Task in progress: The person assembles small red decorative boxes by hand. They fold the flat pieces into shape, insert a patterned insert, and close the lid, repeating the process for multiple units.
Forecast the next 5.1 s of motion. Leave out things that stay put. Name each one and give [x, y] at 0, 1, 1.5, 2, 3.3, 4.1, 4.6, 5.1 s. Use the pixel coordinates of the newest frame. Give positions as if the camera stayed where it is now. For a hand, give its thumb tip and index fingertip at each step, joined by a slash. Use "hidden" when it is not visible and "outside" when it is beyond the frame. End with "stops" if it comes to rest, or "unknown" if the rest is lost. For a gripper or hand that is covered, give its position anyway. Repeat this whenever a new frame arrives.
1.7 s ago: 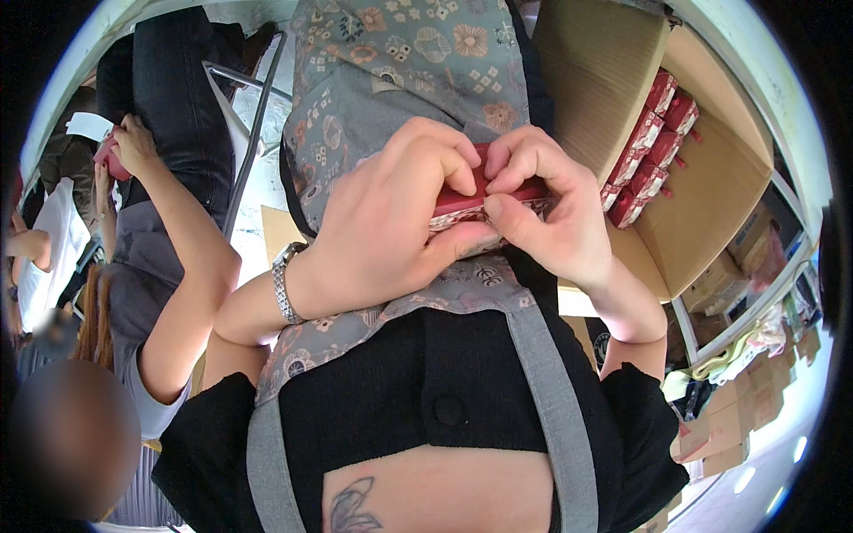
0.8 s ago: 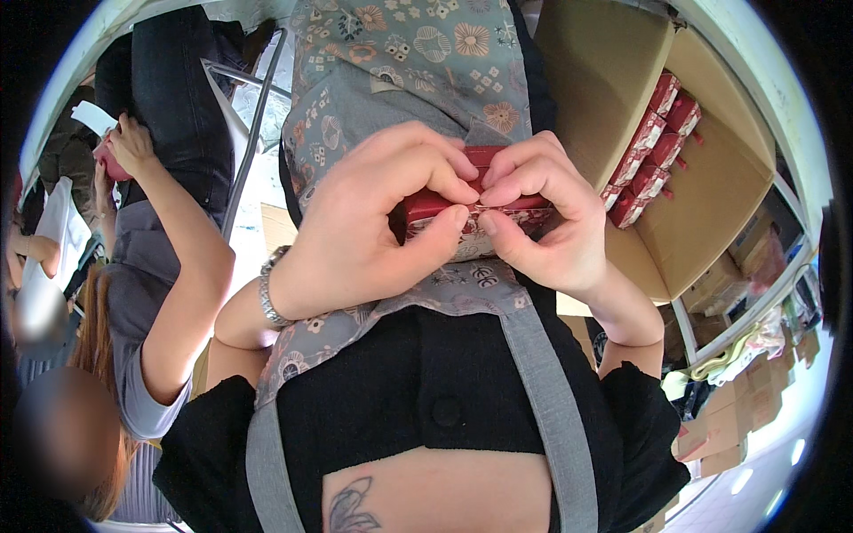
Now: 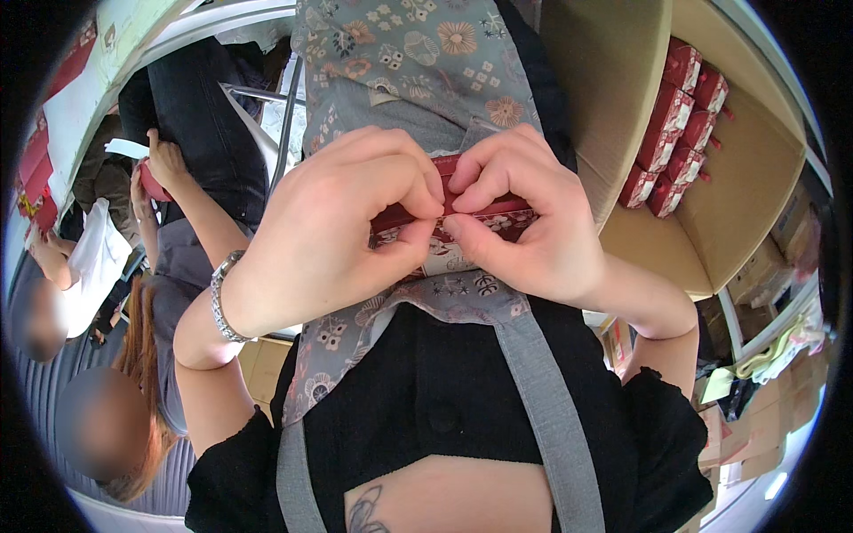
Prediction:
left hand: [408, 223]/[414, 213] [433, 224]/[444, 195] [434, 225]/[439, 203] [428, 232]/[434, 207] [446, 209]/[444, 197] [458, 198]/[465, 175] [461, 203]/[453, 181] [459, 213]/[452, 177]
right hand: [458, 224]/[476, 212] [479, 229]/[487, 200] [477, 220]/[474, 182] [462, 229]/[467, 203] [466, 211]/[478, 187] [470, 192]/[482, 167] [475, 189]/[488, 171] [475, 189]/[481, 173]

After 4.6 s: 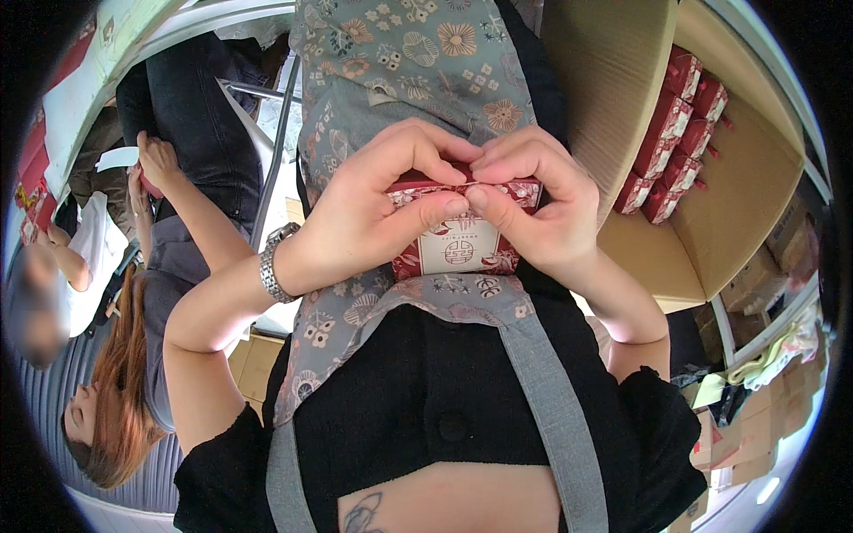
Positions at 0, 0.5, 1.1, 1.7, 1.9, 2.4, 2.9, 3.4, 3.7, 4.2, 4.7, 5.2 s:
red floral gift box with ribbon loop: [460, 227] [459, 225] [470, 215] [499, 147] [488, 140] [467, 192] [472, 207] [472, 206] [466, 201] [503, 58] [570, 106] [588, 29]
left hand: [455, 208]/[447, 185] [452, 218]/[446, 182] [463, 176]/[459, 153] [496, 151]/[462, 61] [484, 126]/[452, 69] [456, 202]/[442, 157] [461, 226]/[460, 190] [462, 225]/[469, 189] [457, 200]/[460, 170] outside [557, 111]/outside [584, 28]/outside
right hand: [469, 194]/[482, 177] [468, 195]/[475, 179] [484, 178]/[494, 129] [530, 128]/[557, 50] [518, 113]/[530, 65] [497, 166]/[503, 140] [481, 208]/[499, 182] [472, 208]/[498, 187] [469, 197]/[488, 163] [661, 40]/outside [600, 128]/[604, 35] [671, 77]/[682, 31]

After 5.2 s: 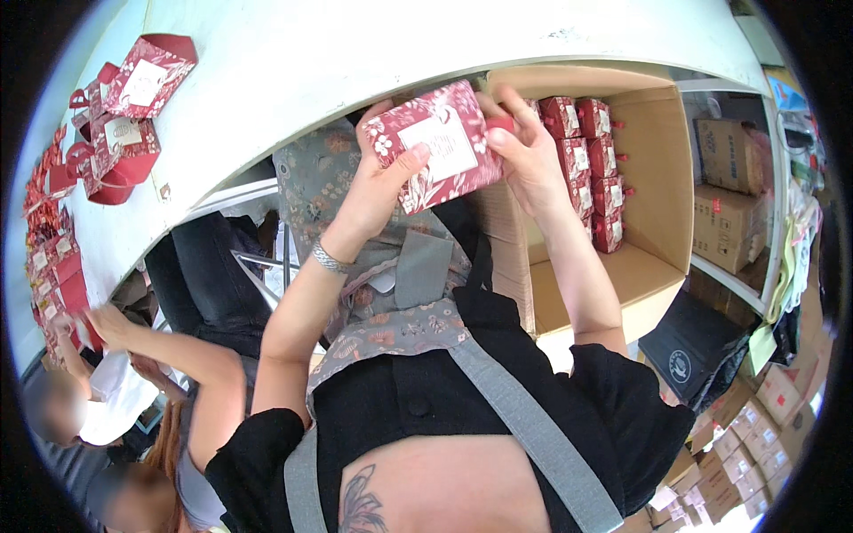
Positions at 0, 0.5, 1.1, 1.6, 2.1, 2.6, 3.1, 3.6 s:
red floral gift box with ribbon loop: [432, 147] [488, 165] [406, 77] [370, 76] [350, 57] [336, 64] [328, 68] [308, 82]
left hand: [423, 150]/[390, 111] [487, 213]/[448, 130] [338, 111]/[346, 63] [329, 100]/[307, 54] [310, 78]/[324, 44] [296, 81]/[314, 51] [276, 89]/[314, 57] [256, 114]/[274, 67]
right hand: [477, 142]/[494, 99] [503, 196]/[500, 158] [385, 142]/[497, 54] [392, 107]/[450, 12] [384, 133]/[413, 25] [387, 141]/[372, 79] [375, 149]/[360, 118] [349, 189]/[352, 70]

